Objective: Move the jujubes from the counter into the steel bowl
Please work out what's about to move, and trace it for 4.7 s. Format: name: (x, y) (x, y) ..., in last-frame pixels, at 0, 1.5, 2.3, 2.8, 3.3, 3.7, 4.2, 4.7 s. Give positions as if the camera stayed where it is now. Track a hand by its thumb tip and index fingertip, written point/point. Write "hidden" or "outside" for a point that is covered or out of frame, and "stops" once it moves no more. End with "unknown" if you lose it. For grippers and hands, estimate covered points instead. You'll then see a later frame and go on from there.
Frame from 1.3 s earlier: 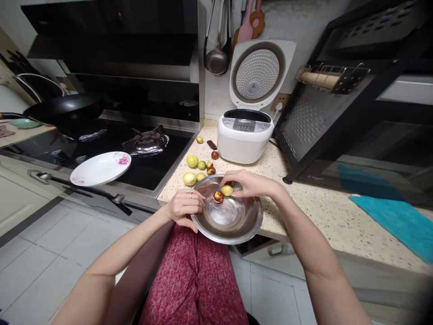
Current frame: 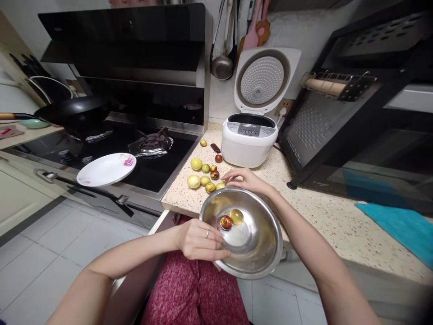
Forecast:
steel bowl: (241, 232) (235, 219) (234, 221) (234, 225) (234, 224) (234, 224) (234, 219) (233, 216)
dark red jujube: (226, 222) (219, 214) (218, 216) (218, 219) (217, 219) (218, 218) (217, 213) (215, 211)
yellow-green jujube: (237, 217) (225, 204) (224, 205) (222, 208) (222, 207) (223, 206) (223, 203) (224, 203)
yellow-green jujube: (221, 187) (237, 201) (236, 210) (234, 213) (234, 213) (234, 212) (234, 208) (238, 204)
mottled red and yellow jujube: (214, 175) (214, 175) (214, 175) (214, 175) (217, 176) (222, 174) (228, 193) (228, 211)
left hand: (224, 257)/(228, 257) (218, 238)/(224, 238) (220, 246)/(224, 241) (221, 256)/(223, 247) (220, 248)/(223, 245) (219, 247)/(223, 244) (218, 237)/(223, 237) (217, 235)/(222, 235)
right hand: (226, 185)/(221, 182) (240, 208)/(230, 201) (230, 175)/(227, 175) (218, 180)/(209, 171) (219, 180)/(213, 175) (222, 178)/(216, 172) (232, 203)/(224, 195) (229, 216)/(222, 214)

